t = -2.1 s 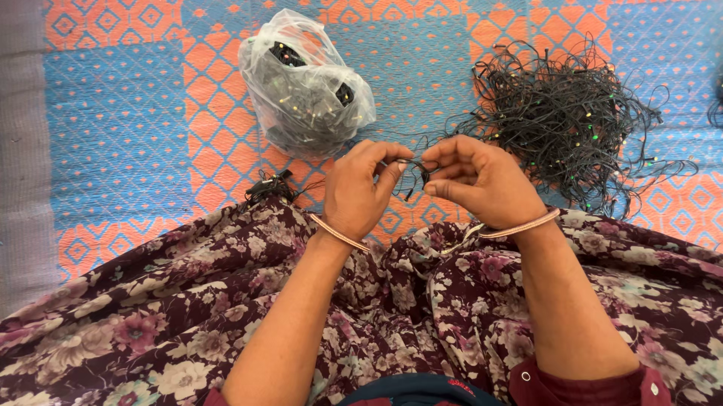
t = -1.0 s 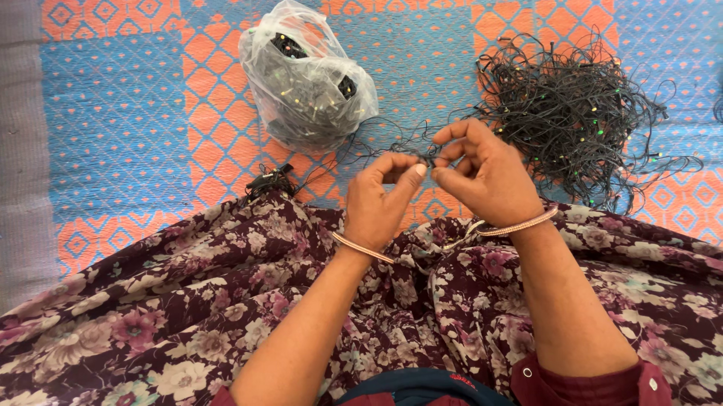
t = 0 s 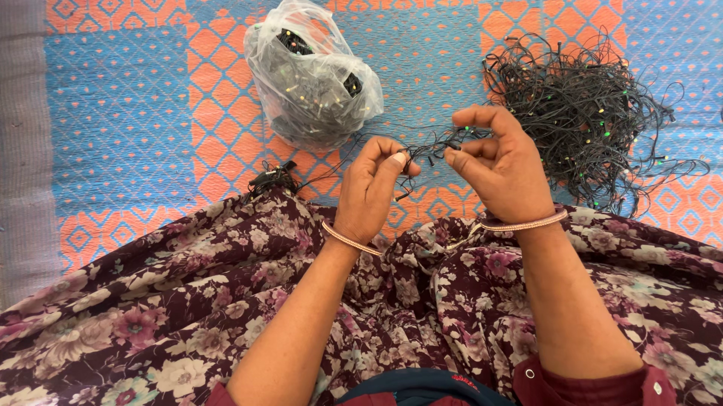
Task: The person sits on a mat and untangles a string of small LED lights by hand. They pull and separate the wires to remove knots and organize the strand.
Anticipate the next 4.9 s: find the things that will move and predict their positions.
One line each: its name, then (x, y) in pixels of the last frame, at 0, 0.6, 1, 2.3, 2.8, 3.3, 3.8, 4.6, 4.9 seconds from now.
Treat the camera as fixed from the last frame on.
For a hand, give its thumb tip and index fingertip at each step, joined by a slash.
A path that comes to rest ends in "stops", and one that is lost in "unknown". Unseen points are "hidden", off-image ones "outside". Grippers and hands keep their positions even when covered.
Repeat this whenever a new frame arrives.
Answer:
black LED light strand: (428, 149) (425, 155) (425, 155) (430, 165) (429, 161) (422, 152) (420, 160) (439, 145) (456, 170)
left hand: (398, 154)/(405, 160) (393, 146)/(404, 154) (394, 144)/(404, 153) (409, 153)/(426, 150) (414, 159)/(410, 153) (399, 137)/(409, 140) (402, 150)/(411, 151) (405, 184)/(395, 190) (437, 239)/(432, 193)
right hand: (450, 156)/(460, 124) (453, 140)/(467, 133) (463, 136)/(469, 123) (470, 129)/(470, 119) (467, 130)/(468, 121) (438, 158)/(441, 117) (439, 149)/(437, 151) (488, 114)/(485, 115) (508, 113)/(500, 117)

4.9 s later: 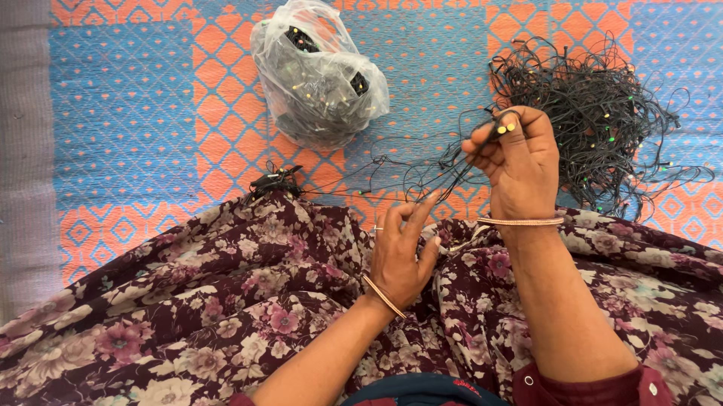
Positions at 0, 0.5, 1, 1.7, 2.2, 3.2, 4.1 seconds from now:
black LED light strand: (458, 171) (449, 162) (445, 167) (445, 168) (440, 164) (435, 152) (432, 160)
left hand: (436, 240)/(433, 194) (393, 175)/(391, 165) (397, 179)/(405, 175) (404, 188)/(396, 172) (401, 175)/(397, 169) (396, 178)/(402, 170) (427, 179)/(417, 176)
right hand: (513, 114)/(505, 118) (521, 121)/(511, 124) (532, 119)/(517, 116) (528, 118)/(511, 116) (515, 121)/(498, 118) (461, 155)/(494, 100) (440, 164)/(456, 121)

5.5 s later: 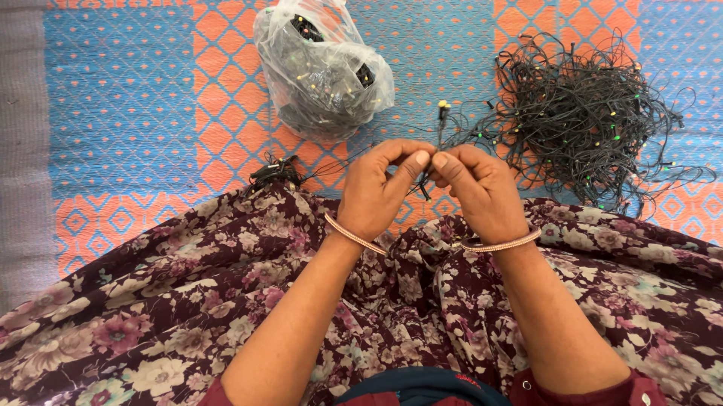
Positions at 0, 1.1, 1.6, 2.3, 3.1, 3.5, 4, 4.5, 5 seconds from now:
black LED light strand: (433, 164) (427, 151) (428, 157) (415, 165) (393, 140) (442, 103) (517, 118) (501, 136) (512, 141)
left hand: (425, 155)/(428, 149) (425, 160)/(425, 139) (413, 161)/(406, 154) (413, 174)/(406, 156) (352, 89)/(362, 93) (500, 12)/(485, 7) (533, 82)/(547, 31) (451, 148)/(441, 146) (473, 142)/(474, 137)
right hand: (440, 158)/(434, 170) (433, 166)/(447, 149) (460, 145)/(450, 151) (418, 185)/(427, 173) (414, 200)/(413, 188) (492, 132)/(478, 131) (590, 104)/(578, 100) (599, 94)/(582, 90) (632, 132)/(613, 127)

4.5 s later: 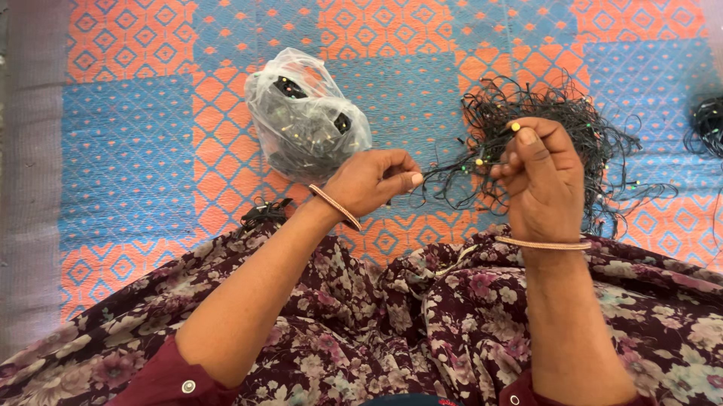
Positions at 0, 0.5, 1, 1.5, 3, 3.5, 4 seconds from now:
black LED light strand: (458, 168) (461, 173) (437, 172) (434, 177) (429, 168) (436, 154) (428, 173)
left hand: (418, 180)/(411, 178) (431, 174)/(434, 170) (430, 177)/(427, 165) (429, 184)/(427, 173) (409, 145)/(412, 162) (410, 139)/(422, 133) (385, 197)/(390, 179)
right hand: (528, 131)/(516, 129) (546, 163)/(534, 159) (446, 183)/(452, 169) (444, 181)/(447, 167) (469, 179)/(458, 165) (466, 135)/(470, 127) (487, 128)/(494, 137)

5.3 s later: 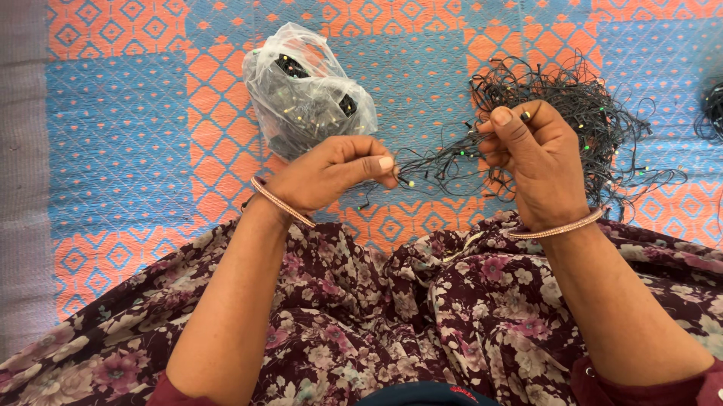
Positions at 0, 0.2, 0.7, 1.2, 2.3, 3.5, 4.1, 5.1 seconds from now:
black LED light strand: (434, 165) (434, 160) (452, 155) (412, 123) (471, 139) (459, 159) (465, 136) (440, 228)
left hand: (387, 163)/(393, 176) (393, 172)/(384, 171) (428, 232)/(443, 212) (404, 161)/(425, 141) (442, 155)/(454, 82) (355, 198)/(351, 181) (399, 125)/(406, 118) (413, 240)/(399, 230)
right hand: (506, 112)/(504, 126) (504, 111)/(503, 125) (511, 102)/(511, 114) (411, 185)/(394, 164) (536, 136)/(531, 128) (692, 98)/(667, 108) (677, 155)/(670, 150) (541, 264)/(543, 256)

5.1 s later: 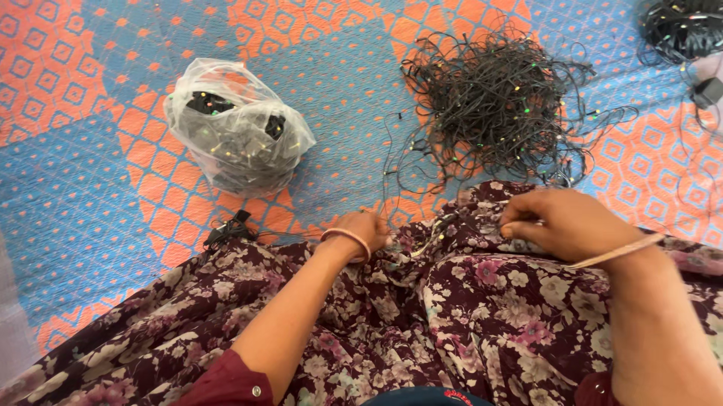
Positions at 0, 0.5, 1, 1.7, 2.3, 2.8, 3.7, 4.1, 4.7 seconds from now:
black LED light strand: (409, 223) (395, 218) (406, 216) (411, 233) (399, 218) (401, 206) (398, 207) (398, 204) (392, 207)
left hand: (391, 242)/(378, 235) (392, 262)/(382, 252) (402, 268)/(389, 248) (410, 245)/(400, 241) (382, 209)/(380, 210) (386, 196)/(384, 202) (364, 202)/(371, 204) (353, 203)/(358, 205) (350, 201)/(355, 199)
right hand: (501, 232)/(503, 225) (415, 207)/(412, 203) (453, 227)/(451, 217) (434, 253)/(423, 243) (416, 242)/(422, 239) (416, 193)/(410, 200) (433, 177)/(426, 178) (443, 175)/(445, 171) (414, 212)/(411, 215)

